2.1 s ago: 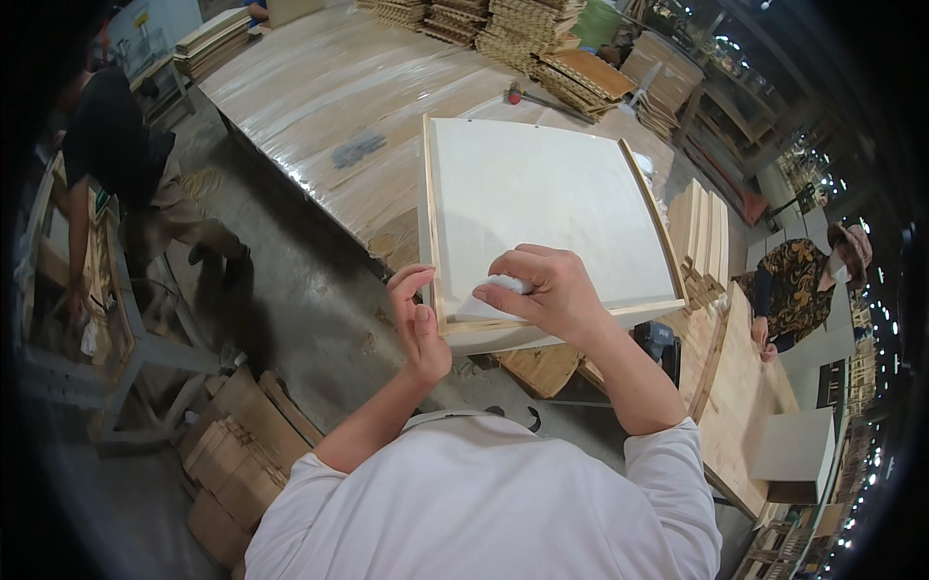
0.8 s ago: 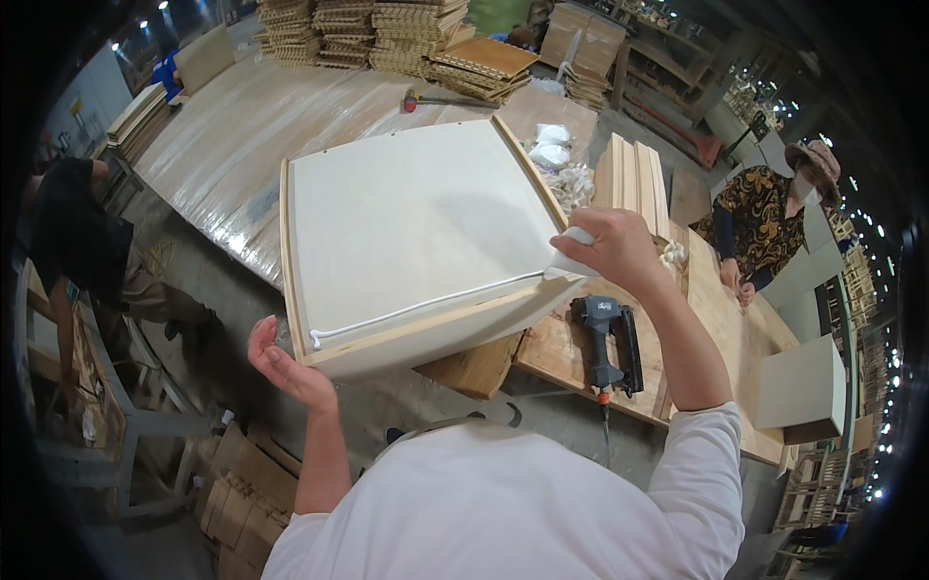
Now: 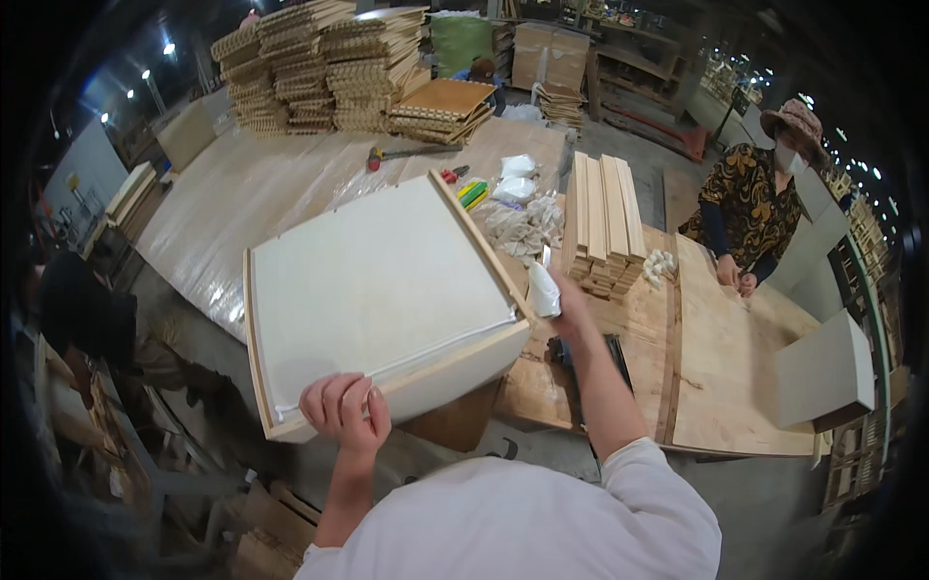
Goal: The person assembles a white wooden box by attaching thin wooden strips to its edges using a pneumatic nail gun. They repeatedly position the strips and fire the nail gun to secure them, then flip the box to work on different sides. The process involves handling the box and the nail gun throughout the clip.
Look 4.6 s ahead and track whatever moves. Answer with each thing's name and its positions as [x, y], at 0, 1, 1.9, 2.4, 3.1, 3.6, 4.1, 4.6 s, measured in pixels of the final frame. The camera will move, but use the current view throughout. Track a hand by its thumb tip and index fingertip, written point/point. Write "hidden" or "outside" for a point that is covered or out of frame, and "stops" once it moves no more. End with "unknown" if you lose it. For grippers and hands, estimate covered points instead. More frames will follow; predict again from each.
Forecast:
white wooden drawer box with wood trim: [380, 304] [380, 304] [369, 296] [369, 296] [369, 296] [369, 296] [369, 296] [354, 288]
white glue squeeze bag: [543, 290] [517, 247] stops
thin wooden strip: hidden [603, 204] [396, 339] [386, 340] [367, 351] [353, 344] [354, 347] [336, 340]
left hand: [365, 391]/[362, 383] [401, 371]/[382, 374] [445, 335]/[411, 292] [393, 356]/[370, 336] [372, 386]/[353, 333] [336, 361]/[316, 317] [319, 327]/[296, 282] [306, 343]/[301, 333]
right hand: [545, 265]/[537, 273] [595, 245]/[607, 234] [516, 319]/[502, 284] [474, 313]/[458, 287] [447, 330]/[439, 309] [400, 288]/[397, 236] [395, 273]/[407, 216] [395, 355]/[402, 302]

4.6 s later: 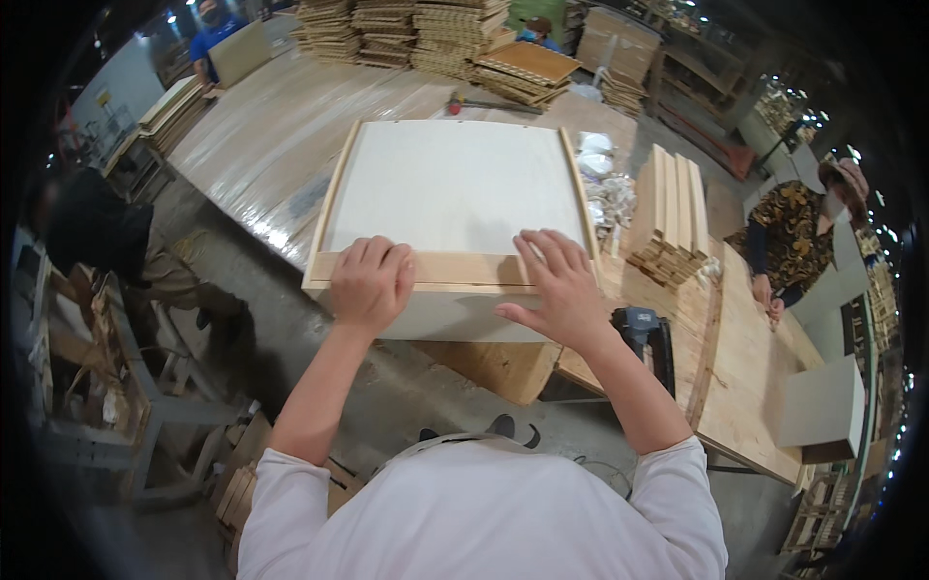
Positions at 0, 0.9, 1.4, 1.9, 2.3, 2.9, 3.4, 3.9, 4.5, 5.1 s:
white wooden drawer box with wood trim: [456, 220] [468, 233] [461, 234] [488, 229] [492, 221] [503, 232] [537, 241] [531, 237] stops
thin wooden strip: [453, 268] [449, 276] [454, 280] [469, 281] [467, 278] [498, 281] [569, 286] [573, 275] [556, 257] [582, 244]
gray pneumatic nail gun: [646, 342] [643, 353] [634, 339] [607, 324] [561, 341] [584, 349] [594, 348] [598, 322] [563, 328] [571, 332]
left hand: [410, 267]/[404, 256] [458, 159]/[451, 122] [483, 250]/[468, 208] [467, 251]/[451, 269] [462, 252]/[450, 270] [494, 242]/[478, 258] [567, 282]/[573, 245] [582, 259]/[583, 228] [487, 282]/[500, 257] [487, 287]/[495, 257]
right hand: [512, 295]/[532, 242] [643, 320]/[674, 296] [633, 360]/[653, 329] [630, 351]/[626, 358] [600, 369]/[599, 374] [612, 380]/[607, 387] [605, 378]/[601, 383] [598, 348]/[596, 353] [564, 359]/[564, 364] [579, 359]/[569, 360]

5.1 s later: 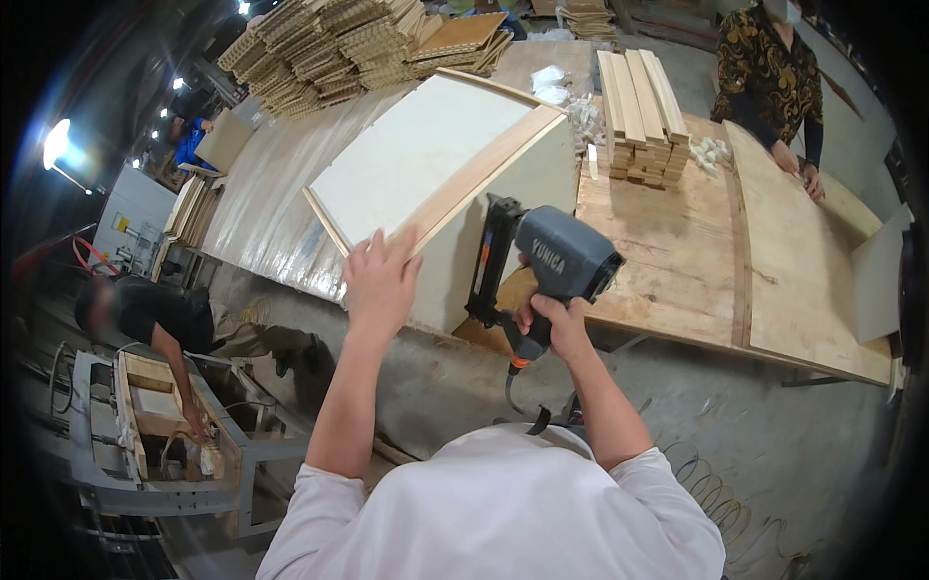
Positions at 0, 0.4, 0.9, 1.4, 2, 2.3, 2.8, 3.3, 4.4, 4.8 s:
white wooden drawer box with wood trim: [443, 191] [443, 193] [439, 193] [431, 200] [435, 206] [414, 258] [390, 267] [383, 244] [376, 200] [349, 249]
thin wooden strip: [462, 181] [461, 184] [454, 188] [446, 197] [457, 207] [461, 273] [417, 285] [420, 252] [421, 211] [365, 287]
gray pneumatic nail gun: [540, 270] [510, 288] [500, 314] [486, 328] [540, 360] [556, 375] [535, 368] [604, 367] [669, 269] [669, 269]
left hand: [417, 256]/[414, 228] [404, 273]/[403, 246] [412, 288]/[391, 244] [413, 295]/[392, 248] [400, 258]/[386, 242] [477, 272]/[454, 259] [474, 272]/[456, 258] [446, 260]/[445, 257] [363, 319]/[343, 296] [340, 353]/[350, 335]
right hand: [532, 295]/[524, 299] [500, 318]/[496, 311] [495, 347]/[499, 355] [480, 360]/[484, 361] [509, 391]/[509, 383] [520, 390]/[529, 371] [514, 386]/[522, 370] [579, 384]/[581, 379] [575, 224]/[567, 227] [538, 231]/[506, 229]

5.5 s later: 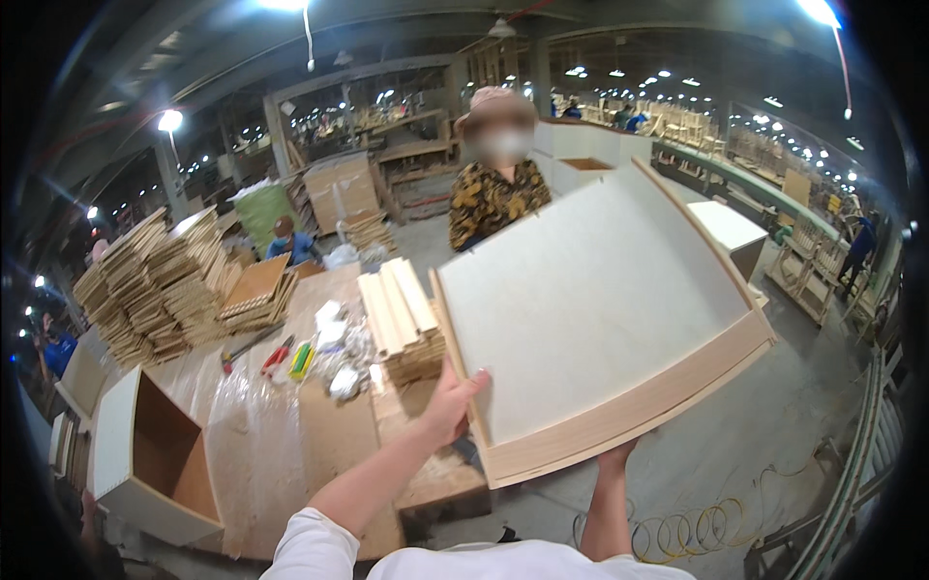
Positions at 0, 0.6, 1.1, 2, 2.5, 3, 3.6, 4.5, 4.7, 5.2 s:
white wooden drawer box with wood trim: [595, 322] [607, 300] [302, 381] stops
thin wooden strip: [639, 406] [646, 317] [648, 325] hidden hidden hidden hidden hidden hidden hidden
gray pneumatic nail gun: [467, 449] [467, 449] [467, 449] [467, 449] [467, 449] [462, 433] [451, 426] [290, 414] [294, 411] [252, 435]
white wooden box with dovetail joints: [152, 457] [152, 457] [152, 457] [129, 495] [187, 482] [224, 459] [226, 469] [210, 483] stops
left hand: [485, 373]/[467, 346] [567, 299]/[533, 294] [352, 520]/[358, 526] outside [284, 550]/[241, 539] [311, 544]/[283, 547] [312, 551]/[294, 549] stops
right hand: [643, 418]/[633, 398] [648, 384]/[636, 383] [548, 361]/[540, 342] [161, 486]/[170, 487] [311, 445]/[312, 447] [457, 454]/[455, 432] [459, 430]/[462, 408] [294, 386]/[309, 375] [297, 384]/[314, 376] [262, 412]/[283, 399]

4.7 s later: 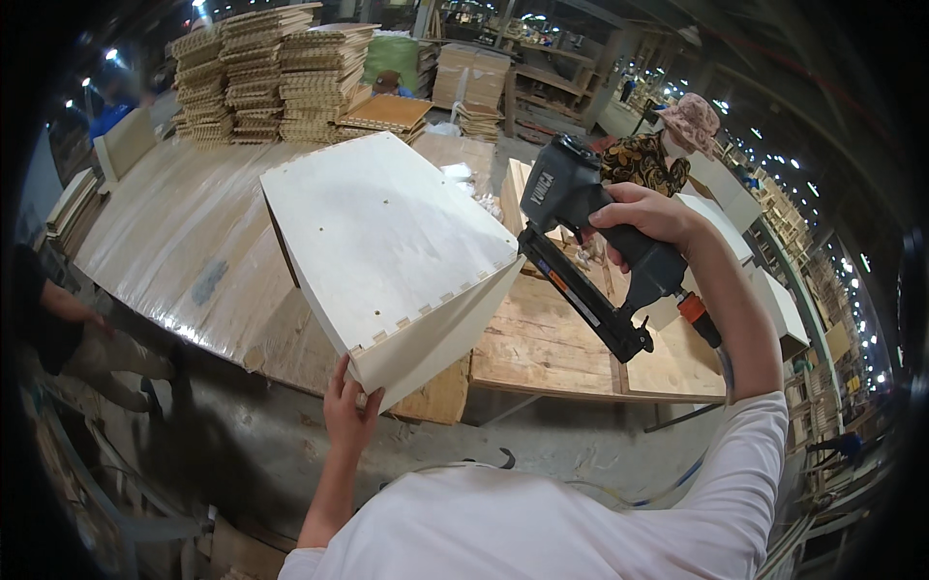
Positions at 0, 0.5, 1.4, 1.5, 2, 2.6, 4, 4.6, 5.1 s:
gray pneumatic nail gun: [598, 239] [583, 238] [526, 257] [523, 258] [436, 281] [575, 339] [630, 229] [593, 257] [571, 256]
white wooden box with dovetail joints: [389, 265] [385, 266] [374, 263] [367, 265] [348, 271] [373, 260] [405, 256] [403, 261] [396, 262]
left hand: [378, 390]/[366, 387] [378, 390]/[367, 383] [379, 390]/[365, 390] [379, 391]/[365, 390] [367, 404]/[354, 404] [267, 249]/[266, 251] [515, 377]/[508, 349] [343, 387]/[327, 374] [346, 377]/[337, 373]
right hand: [595, 219]/[592, 221] [585, 223]/[578, 223] [541, 252]/[530, 247] [535, 256]/[526, 251] [461, 292]/[454, 283] [597, 365]/[584, 328] [644, 221]/[632, 214] [606, 249]/[598, 246] [586, 252]/[577, 246]

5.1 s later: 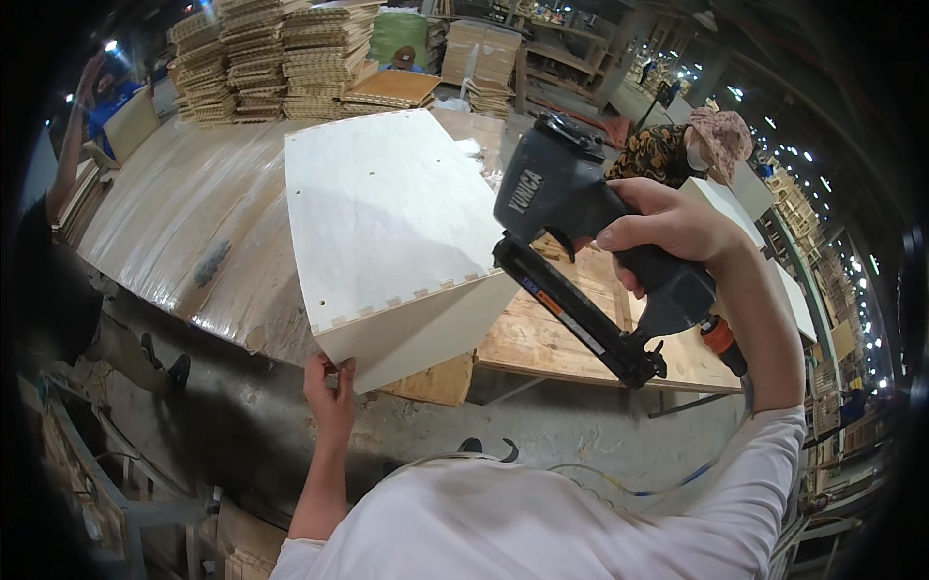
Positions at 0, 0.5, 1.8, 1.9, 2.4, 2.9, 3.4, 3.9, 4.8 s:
gray pneumatic nail gun: [588, 244] [556, 241] [495, 240] [579, 238] [600, 346] [580, 342] [576, 333] [579, 347] [619, 237]
white wooden box with dovetail joints: [399, 244] [387, 249] [343, 262] [350, 261] [440, 262] [352, 173] [291, 193] [343, 203] [399, 278]
left hand: [348, 361]/[339, 356] [352, 361]/[341, 356] [340, 390]/[326, 378] [352, 381]/[338, 363] [454, 385]/[439, 377] [266, 179]/[276, 174] [319, 290]/[316, 275] [398, 314]/[391, 295] [305, 298]/[328, 286]
right hand: [604, 240]/[593, 232] [569, 246]/[557, 233] [521, 260]/[501, 229] [612, 250]/[586, 203] [593, 334]/[599, 325] [576, 337]/[581, 332] [569, 336]/[575, 327] [575, 341]/[581, 333] [645, 236]/[621, 214]

